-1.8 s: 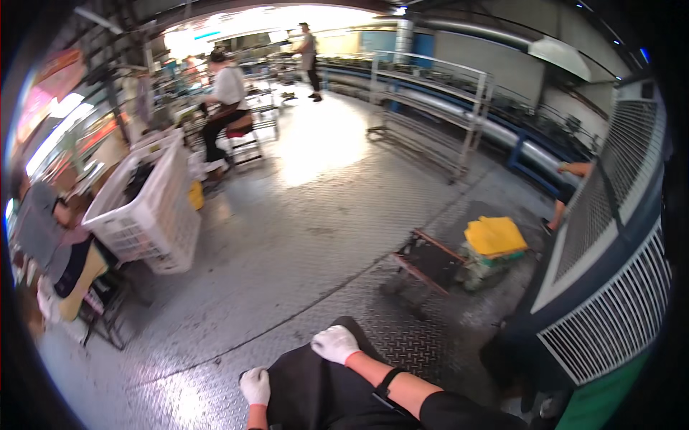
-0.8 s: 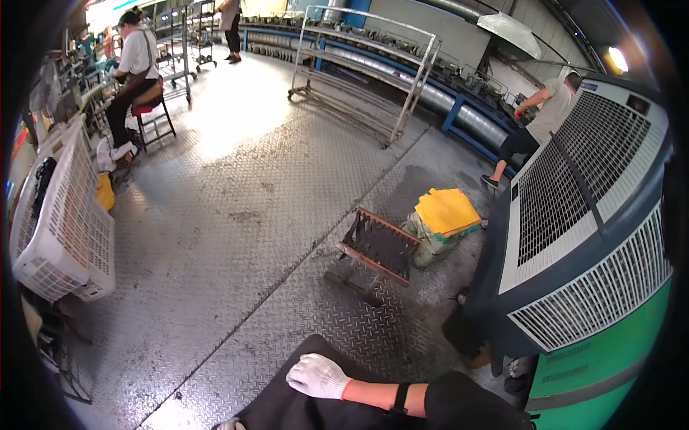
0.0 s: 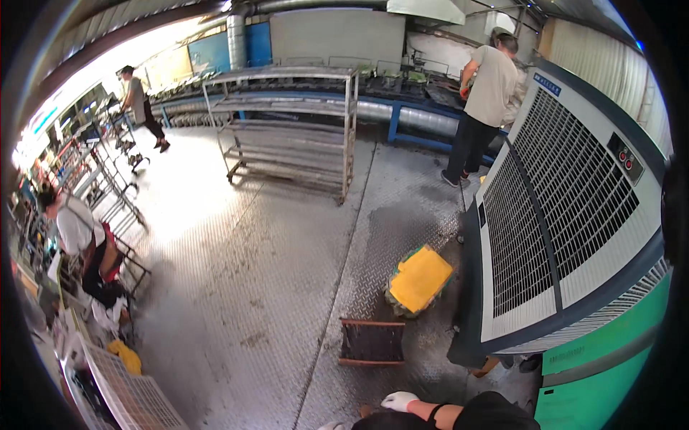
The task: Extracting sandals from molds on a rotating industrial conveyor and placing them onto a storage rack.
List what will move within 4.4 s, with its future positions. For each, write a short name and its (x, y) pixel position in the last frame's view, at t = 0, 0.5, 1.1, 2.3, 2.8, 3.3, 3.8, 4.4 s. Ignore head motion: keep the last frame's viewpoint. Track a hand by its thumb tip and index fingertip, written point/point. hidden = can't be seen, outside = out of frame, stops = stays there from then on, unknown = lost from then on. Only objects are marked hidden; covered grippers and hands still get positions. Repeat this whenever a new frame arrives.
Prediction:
left hand: (341, 426)/(342, 422) (253, 350)/(252, 353) (318, 165)/(320, 166) (351, 87)/(353, 84) (375, 72)/(373, 76) (407, 104)/(409, 107) (397, 108)/(401, 112) (385, 103)/(388, 104)
right hand: (382, 405)/(384, 405) (377, 348)/(376, 351) (378, 274)/(373, 278) (406, 157)/(407, 164) (418, 139)/(419, 145) (416, 136)/(416, 139) (422, 99)/(422, 101) (422, 92)/(423, 89)

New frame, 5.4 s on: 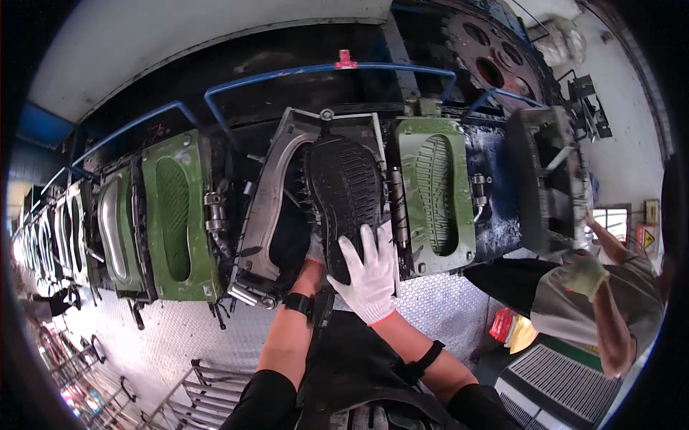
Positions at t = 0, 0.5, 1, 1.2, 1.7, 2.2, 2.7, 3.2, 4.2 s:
black sandal: (344, 204) (338, 196) (455, 145) (489, 204) (562, 196) stops
black sandal: hidden (539, 182) (539, 182) (539, 182) (539, 182) (539, 182) (526, 173) (528, 169) (588, 196)
green hinged mold frame with metal last: hidden (514, 182) (514, 182) (514, 182) (514, 182) (514, 182) (514, 182) (514, 182) (490, 179)
left hand: (322, 230)/(330, 221) (294, 250)/(306, 238) (296, 257)/(301, 247) (291, 245)/(290, 234) (338, 322)/(343, 330) (492, 246)/(485, 238) (476, 219)/(475, 213) (470, 228)/(473, 221) (461, 235)/(462, 223)
right hand: (335, 279)/(342, 240) (312, 262)/(313, 226) (506, 201)/(480, 174) (519, 253)/(496, 230) (569, 230)/(561, 219) (537, 237)/(544, 219) (515, 220)/(525, 190) (518, 213)/(526, 181) (572, 230)/(568, 216)

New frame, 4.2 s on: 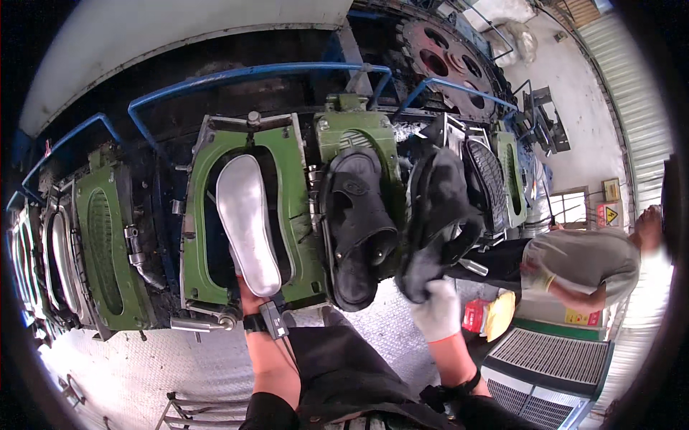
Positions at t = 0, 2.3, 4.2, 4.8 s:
black sandal: (487, 183) (487, 183) (533, 134) (559, 189)
green hinged mold frame with metal last: (199, 215) (197, 243) hidden hidden
gray hinged mold frame with metal last: hidden (442, 202) (415, 186) (457, 189)
left hand: (242, 280)/(250, 263) (339, 379)/(341, 370) (421, 251)/(413, 244) (461, 284)/(460, 285)
right hand: (433, 283)/(431, 253) (439, 310)/(432, 307) (553, 170)/(537, 156) (562, 219)/(554, 208)

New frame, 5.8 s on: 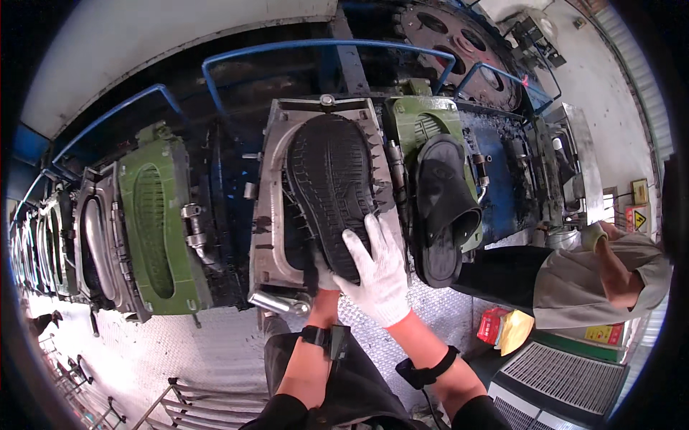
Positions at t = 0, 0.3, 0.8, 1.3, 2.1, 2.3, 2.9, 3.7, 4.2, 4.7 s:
black sandal: (444, 210) (444, 210) (444, 210) (444, 210) (444, 210) (444, 210) (444, 210) (463, 231) hidden hidden
black sandal: (332, 193) (328, 189) (328, 180) (463, 92) (487, 217) (478, 214) (483, 215) (495, 252) outside hidden
gray hinged mold frame with metal last: (269, 204) (269, 204) (269, 204) (278, 201) (272, 199) (247, 210) (282, 205) (292, 193) (297, 185) (297, 185)
left hand: (335, 252)/(338, 240) (326, 252)/(335, 240) (311, 265)/(327, 253) (303, 282)/(318, 272) (312, 285)/(295, 260) (291, 302)/(272, 283) (309, 259)/(310, 245) (470, 243)/(455, 254) unknown
right hand: (346, 278)/(351, 232) (339, 264)/(343, 222) (326, 252)/(331, 200) (526, 157)/(495, 129) (476, 280)/(469, 259) (470, 279)/(461, 257) (474, 280)/(467, 263) (497, 266)/(479, 250) (491, 300)/(474, 296) (522, 290)/(507, 283)

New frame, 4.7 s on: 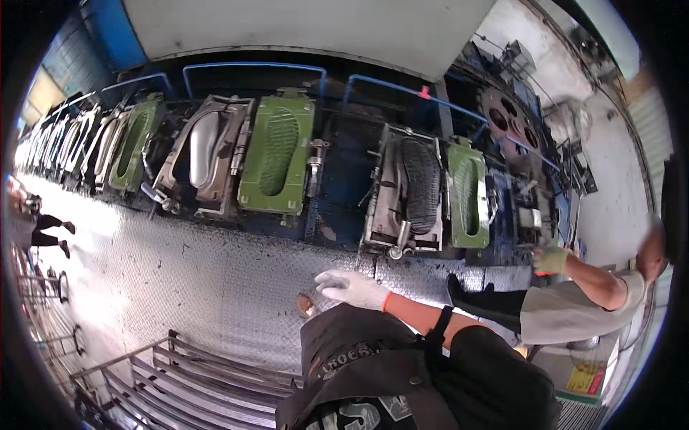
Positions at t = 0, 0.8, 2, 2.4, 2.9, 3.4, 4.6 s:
black sandal: (420, 185) (420, 185) (410, 183) (395, 188) (412, 165) (501, 154) (540, 224)
gray hinged mold frame with metal last: (385, 191) (385, 191) (355, 166) (356, 162) (363, 162) stops
left hand: (147, 410)/(144, 408) (328, 231)/(332, 236) (335, 255)/(340, 247) (363, 219)/(366, 216) (350, 221)/(358, 220) (350, 209)/(358, 210) (479, 229)/(476, 225)
right hand: (326, 293)/(320, 283) (429, 250)/(426, 242) (394, 234)/(411, 201) (393, 229)/(404, 201) (400, 202)/(408, 172) (512, 196)/(519, 180) (509, 229)/(518, 209)

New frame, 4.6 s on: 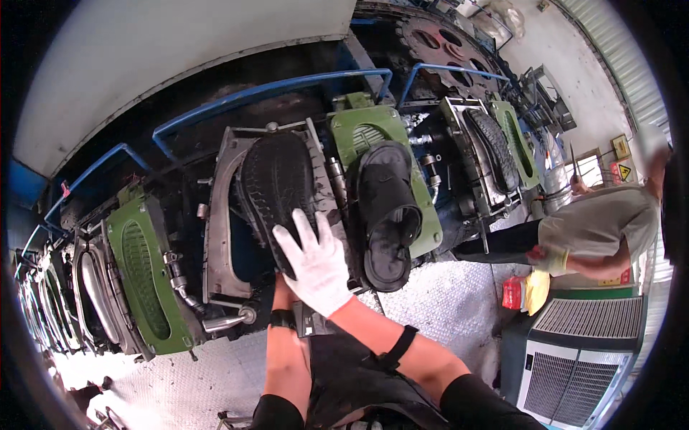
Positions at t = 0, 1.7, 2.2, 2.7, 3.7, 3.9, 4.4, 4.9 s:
black sandal: (388, 215) (419, 204) outside hidden hidden hidden hidden hidden
black sandal: (280, 199) (460, 209) outside hidden hidden hidden hidden hidden
black sandal: (492, 148) (492, 148) (492, 148) (492, 148) (492, 148) (492, 148) (492, 148) (472, 138)
gray hinged mold frame with metal last: (465, 156) hidden hidden hidden (462, 148) (436, 143) (413, 132) (413, 132)
left hand: (287, 260)/(292, 249) (433, 228)/(400, 230) outside unknown
right hand: (289, 271)/(279, 228) (438, 269)/(431, 251) (440, 295)/(415, 293) (406, 380)/(387, 384) (537, 210)/(529, 201) (527, 199)/(517, 190) (496, 187)/(500, 154) (482, 197)/(484, 155)

